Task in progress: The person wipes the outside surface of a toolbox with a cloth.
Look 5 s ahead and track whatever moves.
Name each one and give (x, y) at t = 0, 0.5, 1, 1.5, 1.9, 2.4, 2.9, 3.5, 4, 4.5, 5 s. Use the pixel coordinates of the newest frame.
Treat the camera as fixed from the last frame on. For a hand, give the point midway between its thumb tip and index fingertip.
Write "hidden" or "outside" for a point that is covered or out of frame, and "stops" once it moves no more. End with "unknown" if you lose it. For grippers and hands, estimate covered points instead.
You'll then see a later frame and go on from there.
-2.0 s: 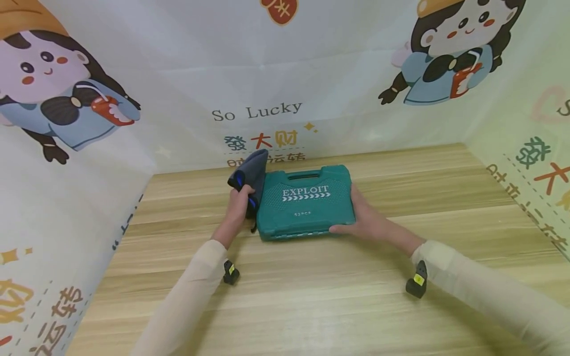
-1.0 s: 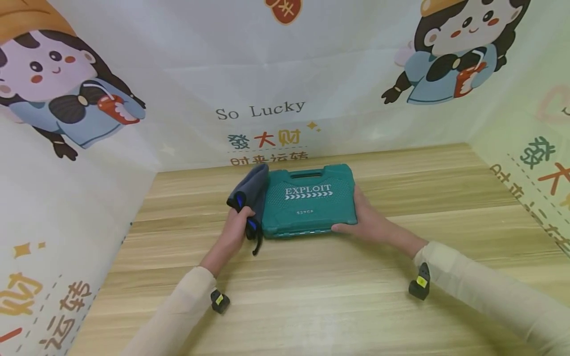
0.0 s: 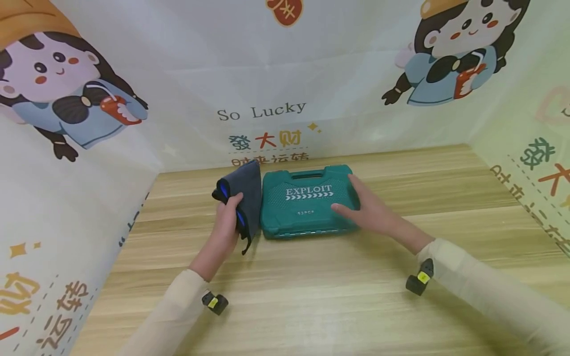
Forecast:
teal plastic toolbox: (310, 201) (310, 201) (310, 201) (310, 201) (310, 201) (312, 203) (310, 201) (302, 172) (303, 187) (316, 207) (320, 211)
dark blue folded cloth: (242, 197) (303, 180) (325, 185) (346, 193) (357, 198) (358, 198) (362, 196) (399, 161) (406, 161) (395, 168) (386, 171)
left hand: (240, 191) (296, 175) (314, 175) (313, 172) (301, 163) (295, 172) (294, 172) (288, 143) (290, 177) (305, 228) (311, 239)
right hand: (329, 189) (299, 183) (314, 190) (339, 193) (351, 196) (353, 197) (357, 192) (388, 162) (391, 162) (385, 167) (377, 171)

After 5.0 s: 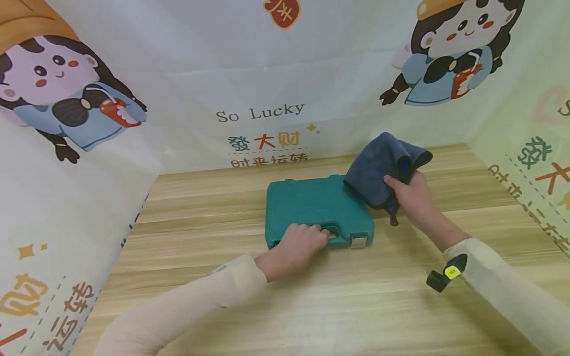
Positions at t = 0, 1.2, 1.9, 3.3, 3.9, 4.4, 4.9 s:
dark blue folded cloth: (384, 171) (374, 163) (314, 147) (299, 181) (317, 179) (338, 175) (349, 175)
left hand: (310, 239) (279, 218) stops
right hand: (376, 171) (365, 165) (314, 159) (284, 187) (303, 182) (324, 175) (334, 176)

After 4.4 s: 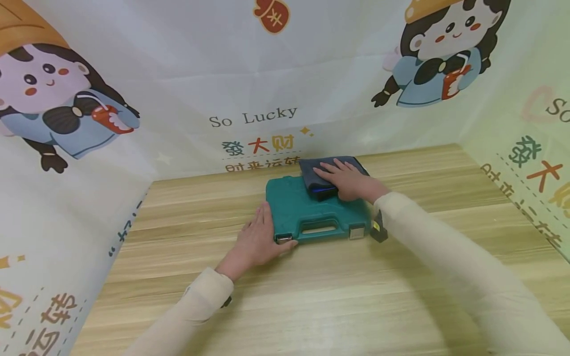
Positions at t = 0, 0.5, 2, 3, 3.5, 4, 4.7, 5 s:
dark blue folded cloth: (332, 177) (343, 177) (296, 191) (290, 207) (296, 209) (322, 199) (346, 193) (351, 195)
right hand: (319, 177) (328, 178) (281, 198) (282, 217) (295, 216) (319, 204) (340, 198) (339, 202)

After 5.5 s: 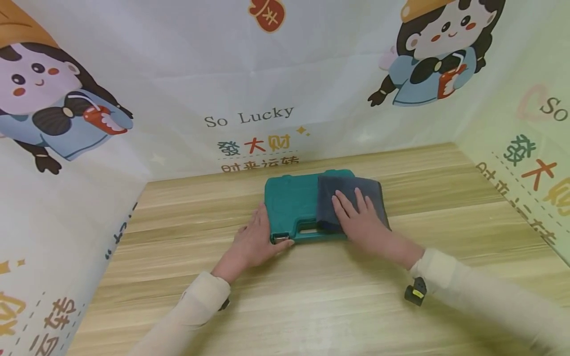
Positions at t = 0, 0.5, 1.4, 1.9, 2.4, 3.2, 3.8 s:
dark blue folded cloth: (352, 205) (338, 210) (313, 213) (297, 214) (292, 212) (312, 208) hidden
right hand: (329, 212) (313, 217) (292, 224) (281, 226) (279, 222) (307, 217) unknown

